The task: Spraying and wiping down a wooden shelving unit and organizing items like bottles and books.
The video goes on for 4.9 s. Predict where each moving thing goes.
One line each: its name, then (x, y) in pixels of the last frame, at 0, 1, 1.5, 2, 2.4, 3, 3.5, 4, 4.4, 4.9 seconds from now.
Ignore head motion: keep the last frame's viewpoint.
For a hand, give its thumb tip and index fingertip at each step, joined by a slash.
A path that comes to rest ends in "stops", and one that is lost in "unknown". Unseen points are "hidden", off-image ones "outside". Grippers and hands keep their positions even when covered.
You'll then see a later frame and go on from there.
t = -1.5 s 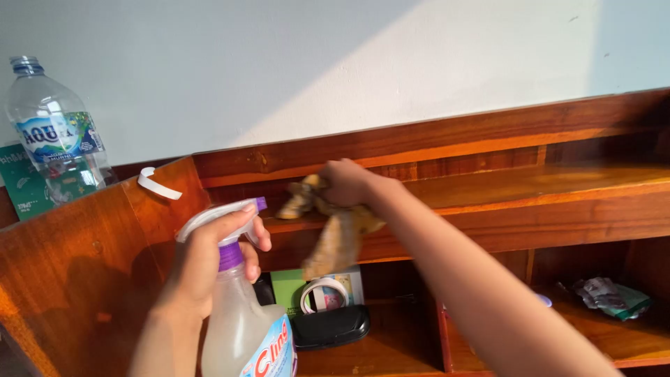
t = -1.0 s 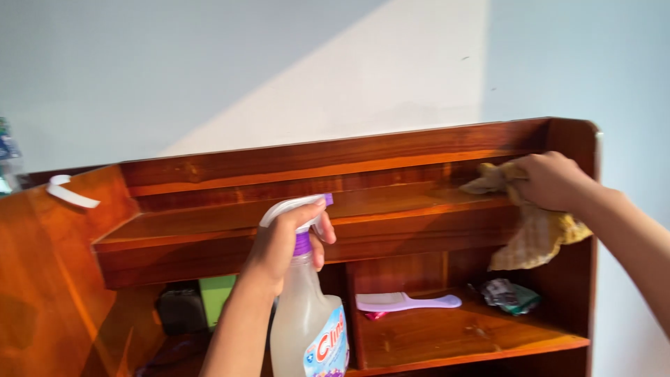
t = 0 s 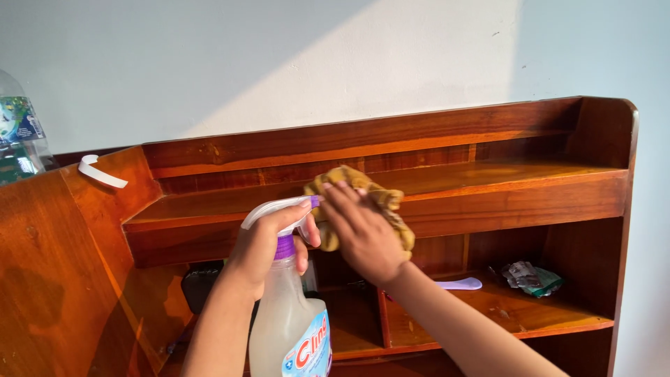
clear spray bottle with purple nozzle: (287, 309) (149, 376) outside outside outside stops
yellow striped cloth: (361, 201) (191, 361) outside outside outside outside outside outside outside outside
white lotion bottle: hidden outside outside outside outside outside (379, 367) outside outside outside
left hand: (303, 202)/(309, 232) (170, 300)/(182, 305) outside outside outside outside outside outside outside outside
right hand: (341, 228)/(323, 196) (209, 303)/(206, 272) outside outside outside/(349, 348) outside/(342, 372) (370, 354)/(371, 325) (259, 296)/(233, 304) outside outside

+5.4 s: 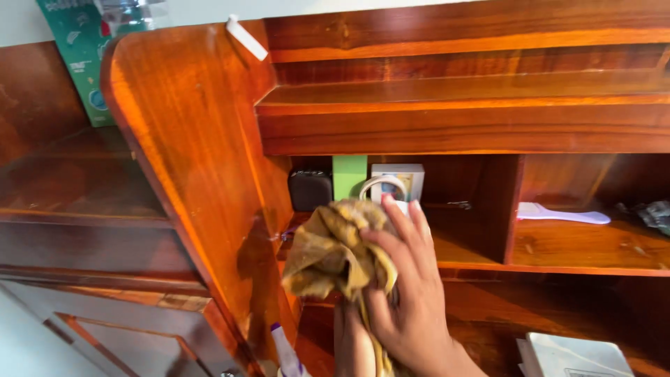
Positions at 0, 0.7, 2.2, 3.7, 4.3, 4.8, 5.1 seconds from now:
yellow striped cloth: (340, 257) (435, 254) (456, 39) (468, 146) (494, 259) (495, 265) (402, 292)
white lotion bottle: (325, 273) (399, 217) (291, 5) hidden hidden hidden hidden
olive-green Citra lotion bottle: (397, 365) (397, 365) (397, 365) (397, 365) (420, 329) (411, 321) (397, 225)
right hand: (376, 284)/(369, 233) (431, 288)/(431, 253) outside (483, 83)/(493, 77) (491, 232)/(508, 238) (496, 258)/(505, 248) (422, 326)/(414, 283)

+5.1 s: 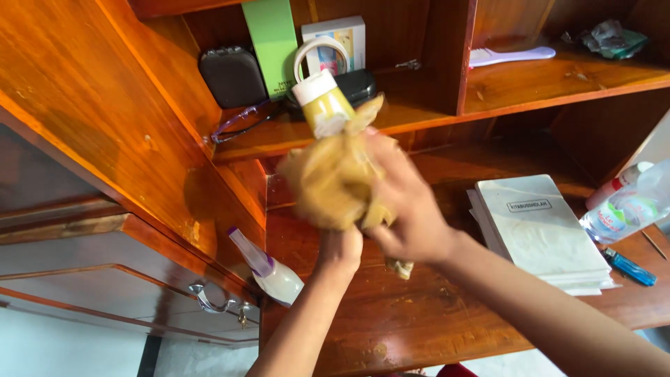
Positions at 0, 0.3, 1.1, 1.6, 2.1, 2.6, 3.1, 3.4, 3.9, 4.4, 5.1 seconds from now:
yellow striped cloth: (337, 180) (321, 89) (304, 97) outside outside outside outside outside (467, 64) (446, 218) (380, 171)
olive-green Citra lotion bottle: (329, 117) (342, 191) (286, 134) (232, 69) outside outside outside stops
white lotion bottle with red logo: (377, 202) (377, 202) (377, 202) (377, 202) (377, 202) (377, 202) (377, 202) (377, 202) (377, 202) (383, 226) (368, 219)
left hand: (346, 184)/(342, 165) (316, 165)/(346, 145) (291, 144)/(324, 122) outside/(233, 11) outside outside outside unknown
right hand: (365, 211)/(350, 169) (333, 103)/(320, 51) (305, 117)/(293, 114) outside unknown

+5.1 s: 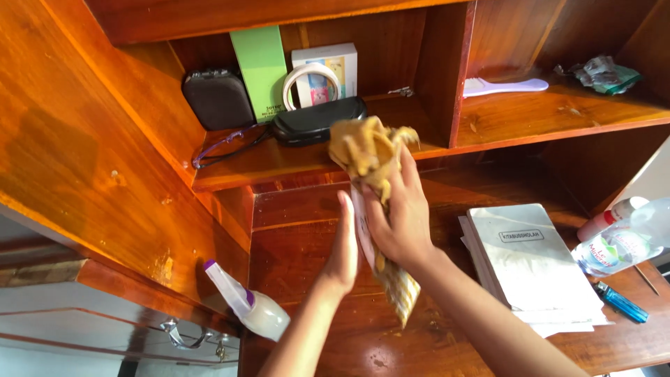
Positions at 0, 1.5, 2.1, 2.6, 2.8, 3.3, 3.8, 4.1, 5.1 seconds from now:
yellow striped cloth: (375, 183) (294, 242) (375, 233) (411, 170) outside outside outside outside hidden
white lotion bottle with red logo: (363, 228) (356, 199) (345, 249) (317, 191) outside outside outside outside outside
left hand: (336, 199)/(375, 183) (323, 217)/(366, 216) (357, 236)/(381, 225) (332, 159)/(309, 130) outside outside outside outside outside
right hand: (370, 193)/(384, 152) (323, 281)/(306, 230) (380, 219)/(361, 221) (405, 154)/(398, 180) unknown

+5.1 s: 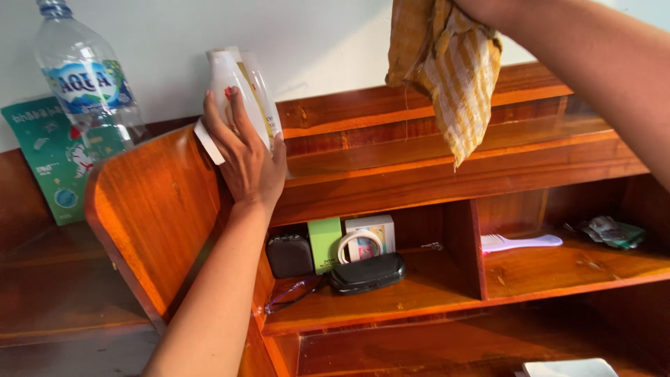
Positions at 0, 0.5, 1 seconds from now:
white lotion bottle with red logo: (234, 107) (269, 104) (294, 93)
left hand: (277, 138)/(232, 89) (297, 129)/(270, 90) (321, 127)/(299, 66)

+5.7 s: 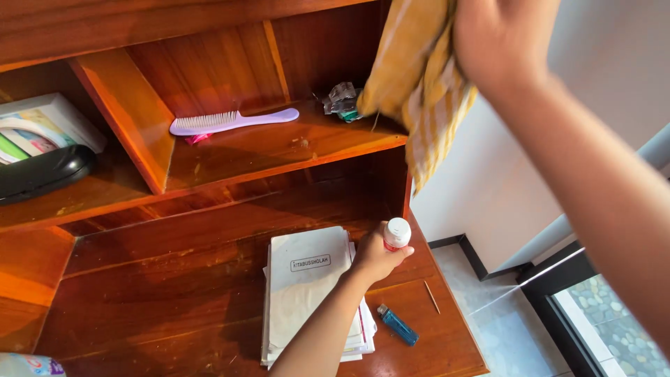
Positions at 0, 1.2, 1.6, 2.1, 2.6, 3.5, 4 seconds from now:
yellow striped cloth: (419, 84) (87, 228) outside outside (55, 63) (454, 210) (225, 233)
pink bottle with white cap: (396, 237) outside outside outside outside hidden hidden
blue lighter: (398, 326) (398, 326) (398, 326) (398, 326) (398, 326) (402, 287) hidden
left hand: (412, 253)/(394, 224) outside/(7, 194) unknown
right hand: outside (80, 211)/(79, 200) outside outside outside (467, 185)/(461, 176) (267, 242)/(265, 218)

